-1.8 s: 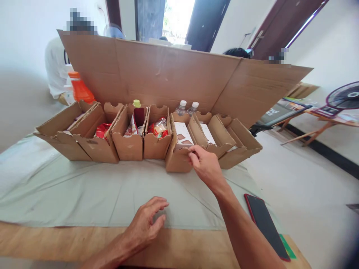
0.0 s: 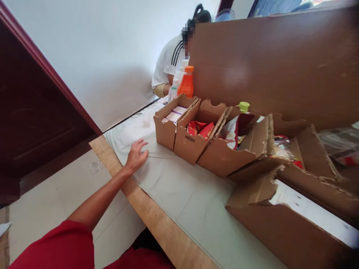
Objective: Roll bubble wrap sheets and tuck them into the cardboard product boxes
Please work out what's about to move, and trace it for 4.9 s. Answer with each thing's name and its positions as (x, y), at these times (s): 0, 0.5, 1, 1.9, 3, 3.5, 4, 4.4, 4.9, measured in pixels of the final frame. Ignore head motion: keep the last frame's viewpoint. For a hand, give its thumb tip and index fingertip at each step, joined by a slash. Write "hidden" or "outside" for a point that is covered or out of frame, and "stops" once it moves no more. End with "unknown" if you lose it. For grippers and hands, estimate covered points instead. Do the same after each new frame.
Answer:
long bubble wrap sheet: hidden hidden (133, 132) (137, 128) (92, 119) (130, 150) hidden outside outside
bubble wrap sheet: (145, 123) (147, 122) (152, 175) (165, 174) (138, 154) (140, 155) (143, 155) stops
left hand: (146, 150)/(149, 144) (143, 121)/(144, 119) (183, 266)/(192, 251) (131, 142)/(132, 136) (80, 117)/(84, 116) (127, 163)/(135, 158) (178, 201)/(192, 206) (188, 234)/(203, 236) (198, 240)/(212, 231)

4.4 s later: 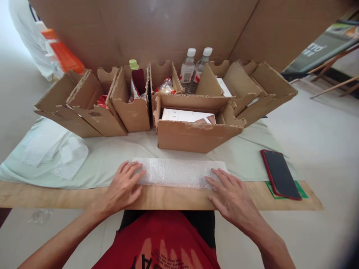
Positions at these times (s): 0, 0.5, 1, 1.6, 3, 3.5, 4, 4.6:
long bubble wrap sheet: (177, 173) (180, 172) (182, 175) (156, 184) (143, 167) (143, 170) stops
left hand: (138, 180)/(147, 173) (152, 178)/(157, 166) (139, 172)/(138, 169) (137, 146)/(143, 131) (140, 189)/(143, 179) (141, 193)/(143, 181) (141, 186)/(142, 173) (132, 187)/(131, 177)
right hand: (213, 189)/(205, 177) (181, 181)/(179, 167) (220, 170)/(220, 170) (173, 203)/(177, 182) (160, 184)/(154, 177) (159, 186)/(150, 183) (156, 183)/(150, 175) (155, 176)/(149, 170)

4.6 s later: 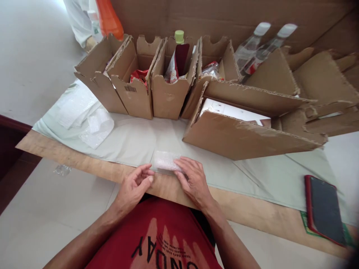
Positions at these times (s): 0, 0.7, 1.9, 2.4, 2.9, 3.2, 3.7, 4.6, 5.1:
cardboard box holding a white carton: (247, 125) (247, 125) (247, 125) (252, 131) (247, 131) (250, 133) (250, 137) (263, 149) (271, 138)
long bubble wrap sheet: (167, 161) (310, 168) (295, 130) (289, 131) (280, 135) stops
left hand: (152, 175)/(150, 164) (189, 179)/(193, 154) (202, 136)/(196, 109) (218, 138)/(206, 115) (212, 138)/(200, 112) (220, 143)/(208, 114) (195, 157)/(186, 126) (228, 163)/(219, 137) (232, 152)/(225, 130)
right hand: (176, 170)/(171, 162) (319, 175)/(319, 156) (322, 160)/(345, 140) (343, 130)/(293, 125) outside/(358, 124) (295, 159)/(305, 137) (288, 173)/(320, 144) (271, 185)/(270, 173) (256, 173)/(256, 168)

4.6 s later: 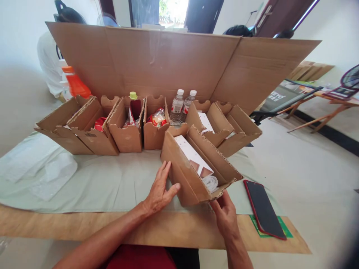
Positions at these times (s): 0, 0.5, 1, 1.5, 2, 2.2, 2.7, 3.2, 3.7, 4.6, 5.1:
cardboard box holding a white carton: (195, 167) (197, 157) (193, 152) (185, 130) (177, 116) stops
cardboard box holding a red and yellow snack bag: (156, 125) (156, 125) (156, 125) (156, 125) (156, 125) (150, 120) (167, 143) (186, 169) (182, 148) (179, 152) (179, 152)
bubble wrap sheet: (55, 176) (55, 176) (55, 176) (55, 176) (55, 176) (55, 176) (55, 176) (55, 176) (55, 176) (55, 176) (61, 164)
left hand: (177, 183)/(169, 162) (177, 173)/(173, 155) (173, 164)/(172, 152) (175, 157)/(169, 146) (162, 188)/(166, 177) (145, 197)/(151, 192) (133, 204)/(134, 181) (155, 190)/(152, 163) (155, 176)/(154, 162) (137, 236)/(145, 215) (65, 175)/(65, 169)
right hand: (209, 195)/(210, 184) (199, 187)/(202, 183) (193, 180)/(197, 178) (190, 152)/(190, 154) (164, 139)/(162, 126) (157, 133)/(153, 132) unknown

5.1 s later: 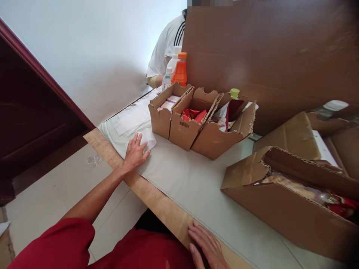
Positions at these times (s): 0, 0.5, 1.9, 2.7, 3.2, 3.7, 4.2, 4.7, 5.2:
bubble wrap sheet: (146, 140) (187, 171) (191, 194) (189, 201) (187, 197) (187, 200) (187, 188) (189, 192) (190, 192)
left hand: (148, 150)/(148, 145) (191, 178)/(185, 174) (179, 214)/(178, 210) (182, 176)/(194, 176) (185, 172)/(196, 173) (174, 211)/(185, 203) (172, 196)/(180, 185) (175, 210)/(183, 202) (178, 212)/(184, 203)
right hand: (193, 244)/(187, 231) (199, 241)/(212, 213) (208, 242)/(206, 213) (205, 213)/(201, 198) (176, 261)/(166, 249) (187, 246)/(181, 235) (198, 209)/(197, 199) (195, 217)/(188, 212) (196, 217)/(189, 209)

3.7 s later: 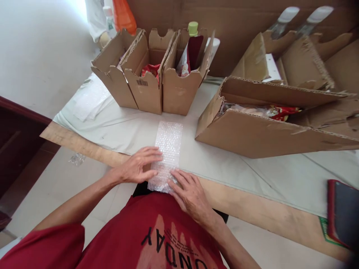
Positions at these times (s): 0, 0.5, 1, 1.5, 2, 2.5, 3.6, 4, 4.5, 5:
cardboard box holding a red and yellow snack bag: (269, 122) (269, 122) (269, 122) (269, 122) (269, 122) (269, 122) (273, 123) (267, 123) (257, 129) (267, 131)
bubble wrap sheet: (167, 155) (164, 145) (166, 148) (167, 148) (167, 148) (167, 151) (356, 120) (299, 132) (322, 140) (322, 140)
left hand: (156, 168)/(164, 158) (154, 158)/(158, 146) (156, 167)/(162, 158) (159, 167)/(163, 159) (160, 158)/(163, 150) (157, 155)/(157, 148) (241, 127)/(258, 129) (239, 131)/(269, 116) (235, 135)/(221, 114) (220, 145)/(204, 120)
right hand: (174, 188)/(167, 183) (176, 159)/(174, 151) (174, 166)/(169, 165) (176, 166)/(170, 161) (176, 163)/(171, 157) (176, 158)/(173, 152) outside (308, 133)/(296, 131) (301, 155)/(289, 152) (309, 161)/(302, 153)

